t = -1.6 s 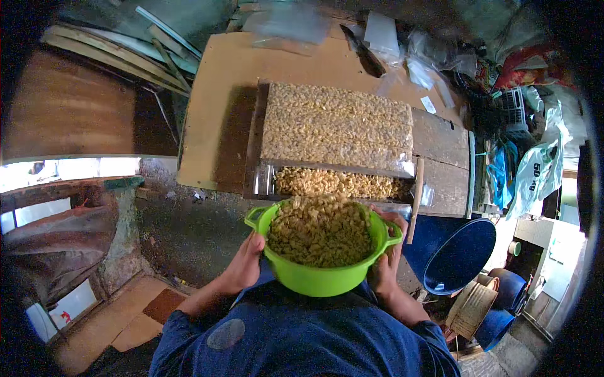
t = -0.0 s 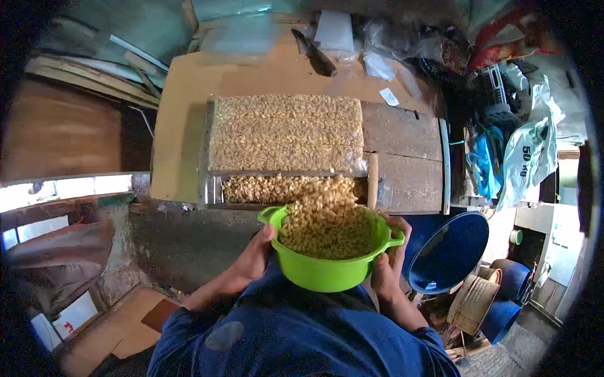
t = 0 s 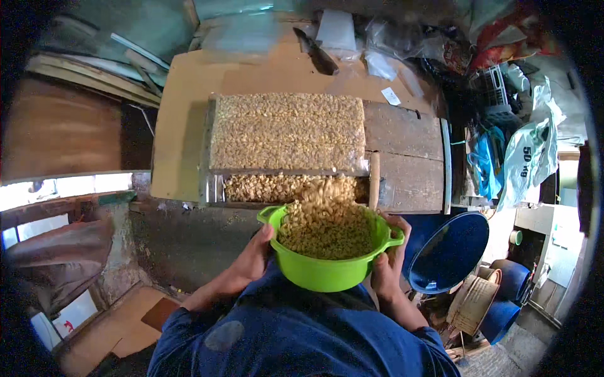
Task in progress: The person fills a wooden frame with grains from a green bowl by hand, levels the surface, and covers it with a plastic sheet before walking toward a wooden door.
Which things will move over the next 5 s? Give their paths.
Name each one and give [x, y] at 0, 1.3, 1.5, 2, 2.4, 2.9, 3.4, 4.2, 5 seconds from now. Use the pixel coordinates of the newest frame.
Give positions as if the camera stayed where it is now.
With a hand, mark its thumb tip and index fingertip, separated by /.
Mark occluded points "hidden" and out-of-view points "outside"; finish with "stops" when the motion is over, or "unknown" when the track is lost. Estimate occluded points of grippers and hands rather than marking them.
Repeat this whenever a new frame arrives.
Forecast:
green plastic bowl: [328, 243] [248, 241] [247, 239] [266, 246] [223, 247] [206, 250] [203, 248] [206, 244] [211, 244]
left hand: [267, 221]/[294, 215] [191, 224]/[224, 215] [191, 222]/[224, 212] [210, 226]/[243, 218] [190, 262]/[191, 231] [183, 271]/[171, 243] [177, 268]/[169, 236] [175, 265]/[170, 239] [180, 265]/[174, 242]
right hand: [378, 256]/[393, 214] [289, 259]/[327, 208] [288, 252]/[325, 206] [301, 278]/[341, 221] [262, 266]/[276, 227] [182, 244]/[195, 232] [184, 237]/[185, 238] [241, 163]/[239, 163] [238, 199]/[236, 182]

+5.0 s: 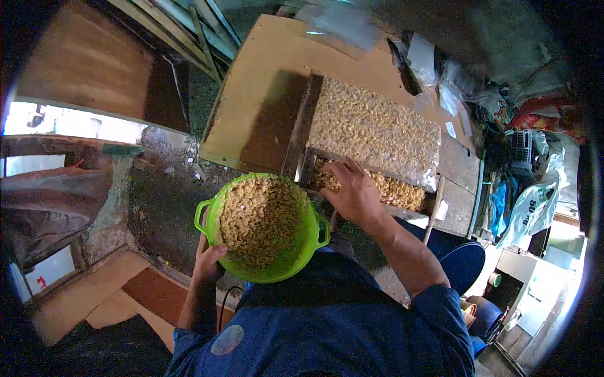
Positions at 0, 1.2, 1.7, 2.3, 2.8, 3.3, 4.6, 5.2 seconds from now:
green plastic bowl: [262, 227] [263, 230] [261, 229] [259, 228] [258, 228] [258, 229] [254, 232] [251, 235]
left hand: [222, 245]/[211, 216] [232, 251]/[213, 205] [227, 250]/[209, 210] [225, 248]/[208, 208] [224, 248]/[207, 208] [223, 250]/[206, 216] [213, 250]/[199, 220] [208, 256]/[201, 230]
right hand: [327, 186]/[330, 168] [260, 224]/[249, 226] [327, 160]/[326, 154] [331, 181]/[331, 171] [322, 188]/[320, 171] [336, 181]/[337, 171] [380, 194]/[380, 183] [389, 197]/[391, 188]

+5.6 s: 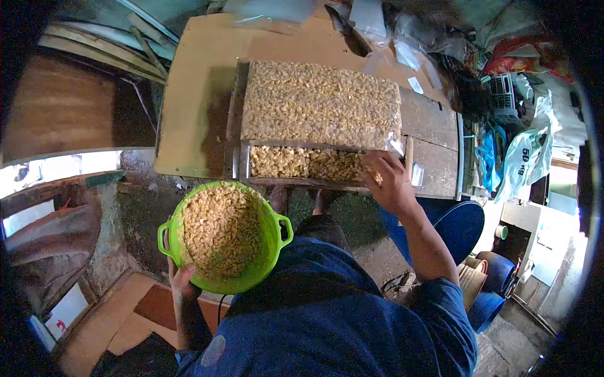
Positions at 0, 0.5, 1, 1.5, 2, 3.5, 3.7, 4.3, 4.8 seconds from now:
green plastic bowl: [225, 238] [225, 237] [225, 237] [224, 236] [220, 236] [272, 238] [274, 236] [283, 238] [294, 239]
left hand: [188, 265]/[175, 241] [192, 265]/[172, 234] [191, 264]/[177, 239] [185, 262]/[174, 236] [184, 262]/[169, 236] [246, 267]/[216, 231] [246, 265]/[218, 234] [256, 273]/[225, 241] [270, 271]/[239, 240]
right hand: [366, 175]/[365, 163] [388, 174]/[384, 160] [323, 181]/[306, 168] [293, 177]/[273, 163] [282, 170]/[267, 160] [275, 268]/[263, 264] [292, 227]/[278, 228] [386, 156]/[383, 155] [398, 161]/[393, 151]

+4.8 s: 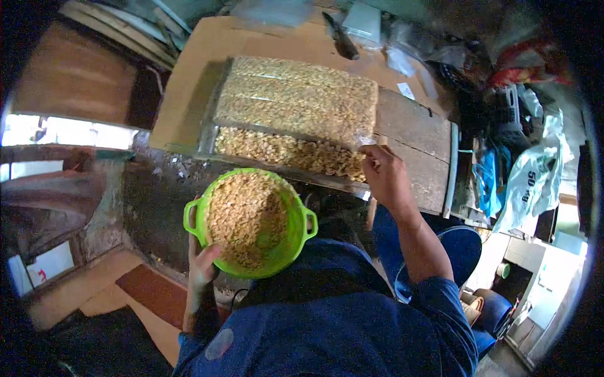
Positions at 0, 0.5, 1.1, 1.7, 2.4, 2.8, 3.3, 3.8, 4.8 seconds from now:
left hand: [217, 245]/[201, 213] [234, 244]/[210, 204] [224, 248]/[206, 212] [221, 247]/[201, 210] [221, 248]/[202, 215] [223, 246]/[203, 215] [230, 246]/[209, 214] [236, 244]/[214, 206] [228, 247]/[206, 210]
right hand: [369, 160]/[364, 149] [263, 236]/[258, 221] [274, 206]/[266, 215] [357, 158]/[353, 149] [372, 171]/[367, 160] [385, 174]/[377, 164] [334, 197]/[323, 187] [275, 259]/[273, 251] [357, 159]/[354, 151]

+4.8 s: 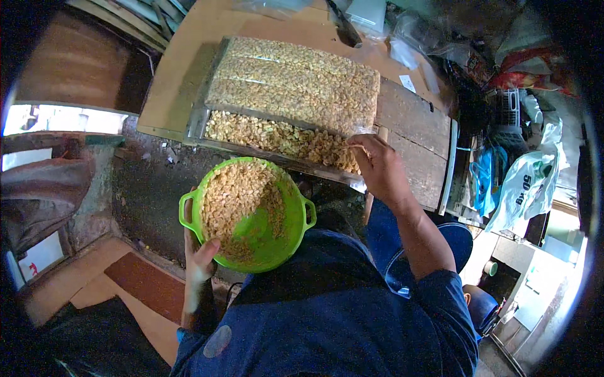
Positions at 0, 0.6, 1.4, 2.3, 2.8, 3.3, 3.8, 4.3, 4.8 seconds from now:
wooden stick: [373, 185] [373, 185] [373, 185] [380, 174] [402, 173] [404, 169] stops
right hand: [355, 150]/[351, 141] [373, 162]/[369, 151] [383, 174]/[376, 164] [363, 201]/[366, 201] [391, 191]/[391, 194] [284, 219]/[283, 201] [278, 228]/[269, 220] [371, 159]/[370, 153] [375, 165]/[371, 154]

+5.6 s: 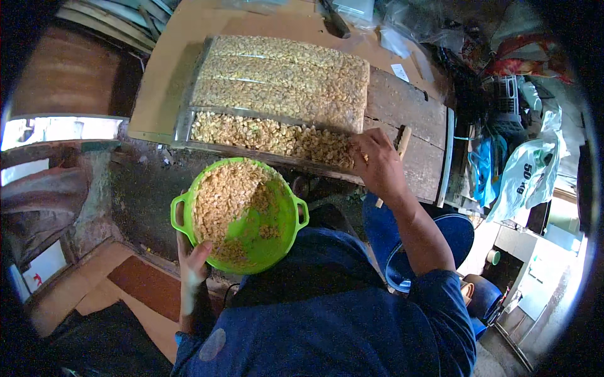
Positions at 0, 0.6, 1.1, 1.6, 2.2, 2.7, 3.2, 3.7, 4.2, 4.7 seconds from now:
green plastic bowl: [240, 215] [241, 215] [241, 215] [240, 216] [232, 225] [234, 226] [240, 218] [233, 216] [227, 217] [203, 219]
left hand: [208, 242]/[187, 208] [207, 240]/[186, 206] [207, 242]/[184, 204] [208, 242]/[184, 207] [196, 249]/[176, 217] [194, 254]/[174, 221] [205, 243]/[183, 209] [200, 241]/[178, 205] [192, 244]/[175, 212] [174, 245]/[157, 200]
right hand: [355, 151]/[353, 138] [382, 165]/[371, 157] [382, 164]/[370, 156] [370, 157]/[362, 147] [257, 234]/[247, 223] [261, 244]/[255, 241] [310, 185]/[306, 177] [372, 157]/[367, 150] [364, 157]/[358, 153] [235, 235]/[228, 224]

